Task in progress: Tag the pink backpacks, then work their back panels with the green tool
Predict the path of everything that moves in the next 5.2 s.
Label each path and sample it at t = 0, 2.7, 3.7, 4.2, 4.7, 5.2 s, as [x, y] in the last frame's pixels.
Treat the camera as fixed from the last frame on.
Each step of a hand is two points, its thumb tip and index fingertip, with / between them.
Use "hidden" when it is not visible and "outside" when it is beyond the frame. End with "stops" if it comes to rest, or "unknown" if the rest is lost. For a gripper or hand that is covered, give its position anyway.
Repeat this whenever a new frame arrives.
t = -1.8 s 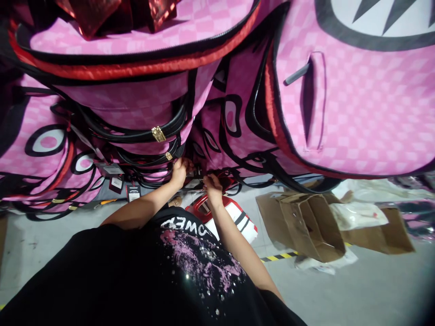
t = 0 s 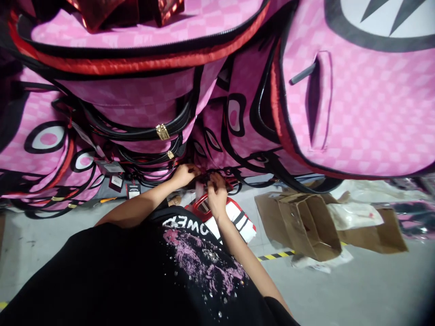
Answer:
dark red hang tag: hidden [182, 194] [212, 246] [192, 245] [205, 208] [214, 202]
small bright red tag: [206, 187] [175, 221] [202, 262] [183, 254] hidden hidden
left hand: [200, 172]/[201, 172] [181, 199]/[180, 198] [215, 252]/[215, 244] [196, 236]/[211, 229] [204, 213]/[208, 208] [243, 170]/[244, 173]
right hand: [210, 181]/[213, 172] [179, 222]/[176, 220] [220, 261]/[214, 252] [202, 252]/[200, 239] [204, 214]/[196, 216] [257, 176]/[252, 165]

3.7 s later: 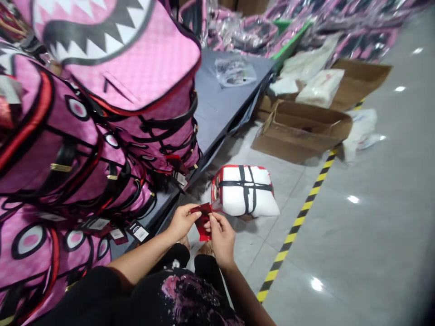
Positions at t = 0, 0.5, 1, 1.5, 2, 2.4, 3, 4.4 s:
dark red hang tag: [200, 212] [168, 220] [145, 187] [144, 178] [143, 169] hidden hidden hidden
small bright red tag: [205, 231] [167, 233] hidden hidden hidden hidden hidden hidden
left hand: [201, 213]/[203, 208] [163, 211]/[171, 197] [139, 189]/[149, 186] [137, 147]/[141, 148] [138, 145]/[144, 146] [145, 139]/[151, 138] [141, 151]/[145, 149] [141, 148]/[144, 150]
right hand: [214, 216]/[210, 215] [172, 217]/[171, 211] [145, 190]/[151, 198] [152, 142]/[148, 140] [158, 139]/[151, 134] [153, 136]/[151, 133] [161, 138]/[160, 138] [136, 140]/[146, 143]

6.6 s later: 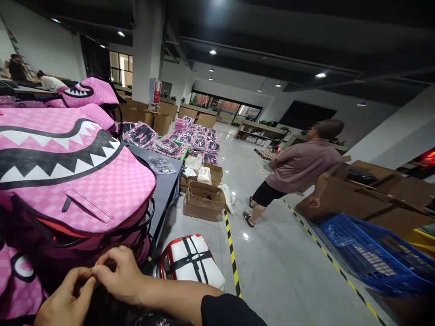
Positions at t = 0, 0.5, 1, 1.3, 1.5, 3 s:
left hand: [88, 277]/[91, 271] [93, 275]/[95, 274] [92, 275]/[99, 275] [91, 279]/[97, 271] [92, 277]/[100, 272] [106, 265]/[105, 268]
right hand: [87, 270]/[94, 271] [97, 266]/[96, 269] [99, 265]/[101, 268] [95, 269]/[103, 265] [95, 269]/[104, 264] [119, 256]/[117, 255]

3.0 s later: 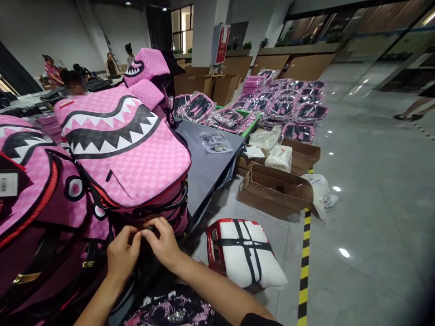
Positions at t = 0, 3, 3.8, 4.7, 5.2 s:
clear plastic bag of small parts: [216, 142] [216, 142] [223, 143] [227, 141] [227, 141]
left hand: [138, 231]/[137, 232] [221, 174]/[216, 168] [219, 153]/[222, 141] unknown

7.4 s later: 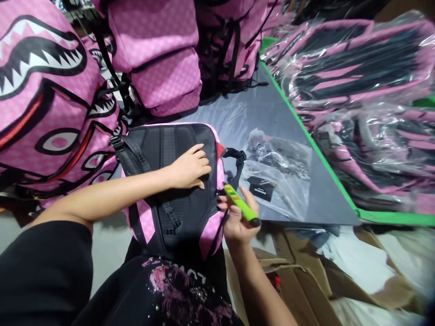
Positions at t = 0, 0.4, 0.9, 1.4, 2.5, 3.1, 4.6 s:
pink shark-mouth backpack: [173, 190] [170, 182] [168, 181] [169, 182] [170, 189] [163, 245] [172, 212]
green pen-shaped tool: [240, 205] [232, 185] [228, 179] [228, 182] [228, 185] [209, 222] [193, 191]
left hand: [205, 188]/[204, 174] [204, 183]/[203, 177] [203, 183]/[201, 176] [203, 184]/[200, 176] [198, 181]/[198, 173] [183, 203]/[176, 193] [176, 176]/[188, 143]
right hand: [230, 205]/[240, 190] [213, 174]/[216, 178] [209, 174]/[212, 180] [208, 174]/[211, 178] [208, 180]/[211, 184] [193, 197]/[176, 189] [185, 186]/[179, 171]

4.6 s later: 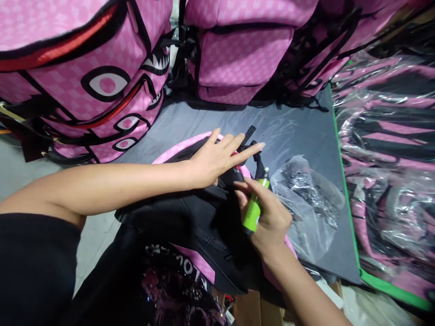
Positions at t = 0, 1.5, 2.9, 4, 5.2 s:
pink shark-mouth backpack: [207, 213] [210, 209] [205, 206] [201, 202] [205, 199]
green pen-shaped tool: [255, 206] [239, 183] [237, 188] [234, 190] [231, 189]
left hand: [220, 175]/[260, 145] [220, 163]/[233, 145] [221, 155]/[232, 146] stops
right hand: [239, 194]/[245, 177] [229, 181]/[222, 179] [234, 190]/[217, 182] [228, 188]/[219, 179] [224, 185]/[220, 177]

